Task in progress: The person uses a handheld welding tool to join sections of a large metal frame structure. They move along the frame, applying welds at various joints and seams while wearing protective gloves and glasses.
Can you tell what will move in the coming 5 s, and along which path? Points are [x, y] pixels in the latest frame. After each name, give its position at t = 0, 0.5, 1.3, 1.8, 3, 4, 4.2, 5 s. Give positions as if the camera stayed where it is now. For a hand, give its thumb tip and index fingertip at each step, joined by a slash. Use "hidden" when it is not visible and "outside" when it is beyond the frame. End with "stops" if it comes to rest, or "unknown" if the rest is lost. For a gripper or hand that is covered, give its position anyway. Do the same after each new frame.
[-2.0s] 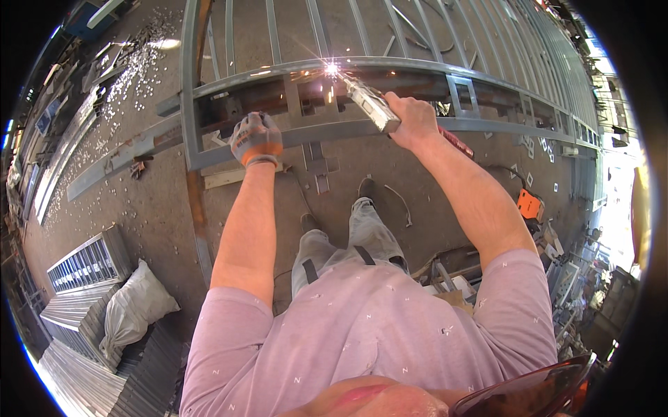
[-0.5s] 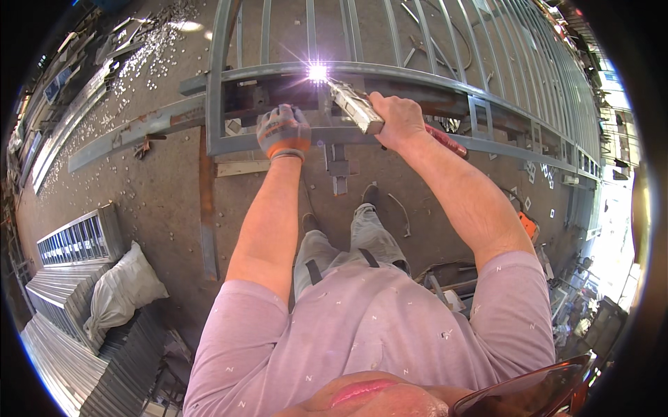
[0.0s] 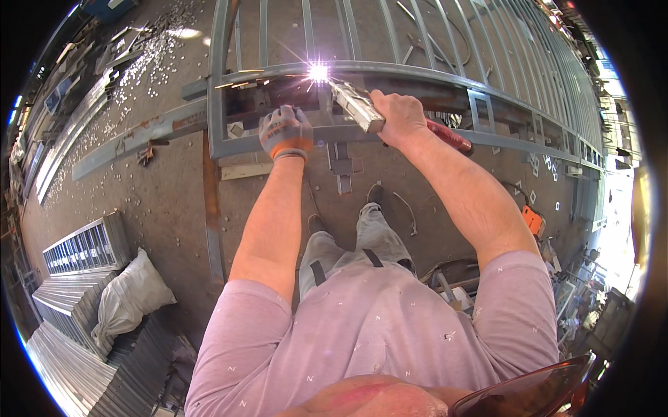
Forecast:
silver handheld welding gun with red and black cable: [358, 107] [363, 107] [384, 110] [431, 116] [411, 109] [413, 110] [413, 111] [417, 92]
left hand: [296, 109]/[288, 112] [297, 111]/[289, 114] [299, 112]/[293, 118] [288, 132]/[281, 132] [285, 138]/[279, 139] [283, 138]/[276, 139] stops
right hand: [380, 117]/[381, 107] [384, 119]/[384, 107] [400, 126]/[398, 108] [445, 134]/[432, 120] [436, 126]/[413, 121] [438, 127]/[413, 120] [439, 126]/[413, 120] [440, 113]/[422, 110]

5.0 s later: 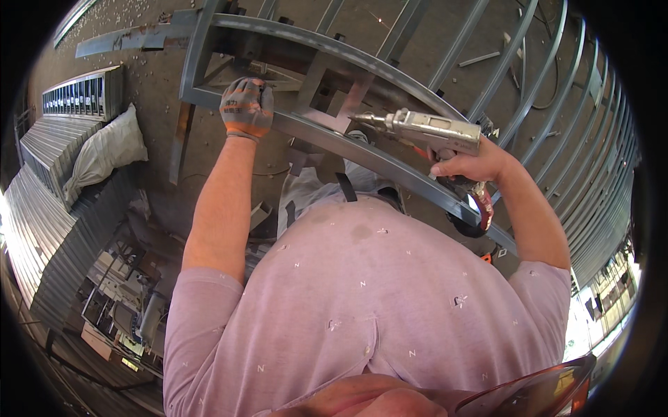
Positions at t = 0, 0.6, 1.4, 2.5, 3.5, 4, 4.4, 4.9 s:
silver handheld welding gun with red and black cable: [434, 131] [380, 113] [379, 112] [382, 117] [463, 175] [375, 260] [259, 266] [155, 285]
left hand: [266, 86]/[262, 84] [271, 86]/[268, 82] [274, 89]/[268, 84] [268, 89]/[265, 77] [272, 90]/[267, 77] [308, 101]/[308, 83] [305, 249]/[325, 248] [215, 296]/[221, 278]
right hand: [434, 173]/[425, 150] [384, 155]/[370, 131] [387, 153]/[373, 132] [391, 157]/[378, 136] [439, 198]/[443, 175] [354, 251]/[364, 249] [260, 276]/[275, 268] [360, 259]/[367, 249]

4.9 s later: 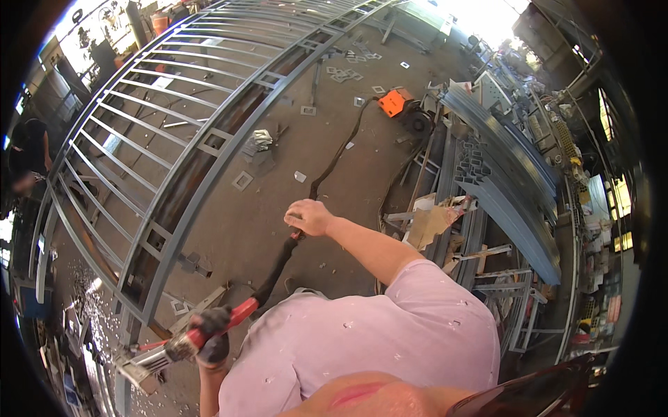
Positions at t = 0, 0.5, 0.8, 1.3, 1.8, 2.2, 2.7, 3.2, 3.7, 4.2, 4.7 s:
silver handheld welding gun with red and black cable: [159, 360] [165, 407] [156, 414] [158, 368] [164, 317] [159, 295] [150, 283] stops
left hand: [217, 342]/[206, 329] [204, 392]/[199, 382] [190, 403]/[187, 397] [205, 364]/[198, 354] [218, 328]/[222, 325] [212, 323]/[217, 325] [199, 317]/[202, 321] stops
right hand: [281, 224]/[284, 220] [281, 277]/[297, 274] [276, 310]/[294, 307] [270, 306]/[284, 306] [195, 333]/[186, 315] [160, 314]/[160, 305] [143, 297]/[145, 296] [144, 298]/[148, 298] [143, 298]/[147, 300] [146, 301]/[147, 298] [148, 302]/[147, 296]

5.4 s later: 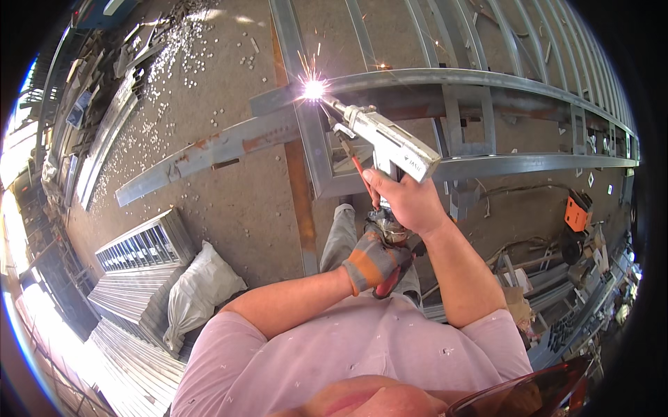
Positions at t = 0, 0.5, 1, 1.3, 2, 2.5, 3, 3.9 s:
silver handheld welding gun with red and black cable: [392, 145] [392, 147] [398, 157] [422, 201] [432, 296] [378, 331] [325, 299] [333, 236]
left hand: [406, 257]/[401, 262] [412, 255]/[405, 263] [413, 262]/[409, 265] [422, 279]/[416, 282] [341, 301]/[339, 281] [265, 296]/[262, 283] [314, 295]/[323, 280] [351, 264]/[369, 270]
right hand: [367, 175]/[366, 153] [368, 177]/[366, 155] [376, 192]/[376, 179] [397, 246]/[398, 227] [410, 307]/[414, 295] [354, 331]/[369, 323] [290, 329]/[310, 320] [281, 236]/[312, 229]

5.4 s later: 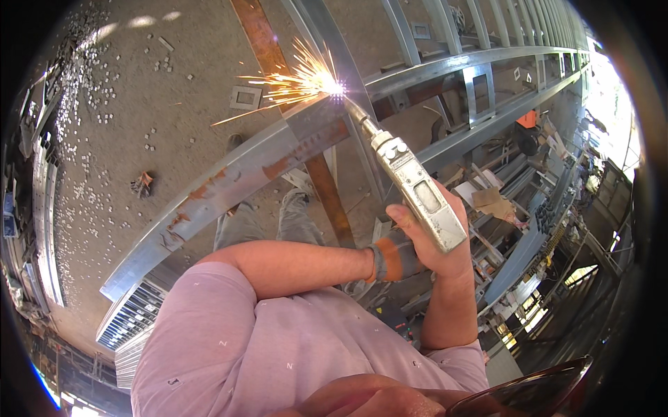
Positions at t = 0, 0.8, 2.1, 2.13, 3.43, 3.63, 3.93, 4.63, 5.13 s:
silver handheld welding gun with red and black cable: [417, 191] [427, 193] [429, 201] [429, 201] [395, 268] [388, 276] [383, 279] [432, 310] [412, 326]
left hand: [420, 226]/[445, 224] [422, 219]/[446, 220] [428, 237]/[445, 233] [428, 237]/[445, 233] [393, 262]/[406, 261] [387, 262]/[400, 259] [384, 282]/[389, 268] [317, 261]/[307, 250] [297, 273]/[288, 259]
right hand: [389, 210]/[403, 196] [397, 212]/[404, 189] [398, 221]/[406, 194] [398, 221]/[406, 194] [378, 267]/[396, 247] [373, 272]/[392, 252] [374, 278]/[393, 259] [420, 311]/[424, 300] [396, 324]/[412, 321]

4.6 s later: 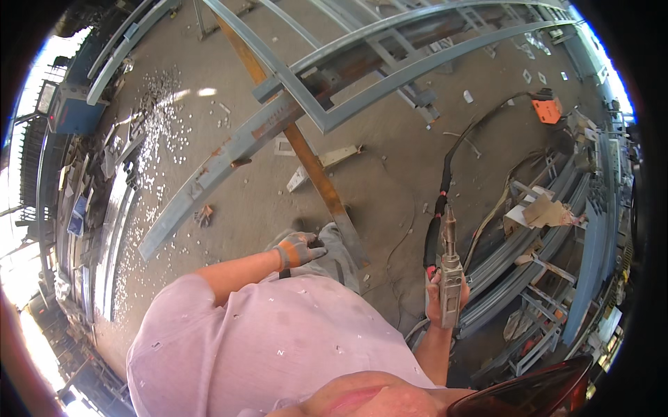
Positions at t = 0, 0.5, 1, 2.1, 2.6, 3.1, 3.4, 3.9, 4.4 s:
silver handheld welding gun with red and black cable: [450, 287] [421, 308] [442, 268] [443, 238] [398, 204] [369, 184] [369, 184] [361, 199] [364, 210]
left hand: [325, 252]/[320, 246] [306, 265]/[302, 256] [353, 278]/[350, 249] [352, 317]/[346, 311] [353, 314]/[349, 309] [354, 304]/[351, 302] [356, 302]/[351, 300] [352, 307]/[348, 303] [351, 314]/[347, 310]
right hand: [428, 283]/[439, 278] [400, 307]/[419, 299] [409, 272]/[425, 261] [425, 272]/[423, 265] [378, 235]/[379, 227] [353, 202]/[352, 193] [350, 196]/[349, 187] [349, 207]/[342, 193] [349, 208]/[343, 200]

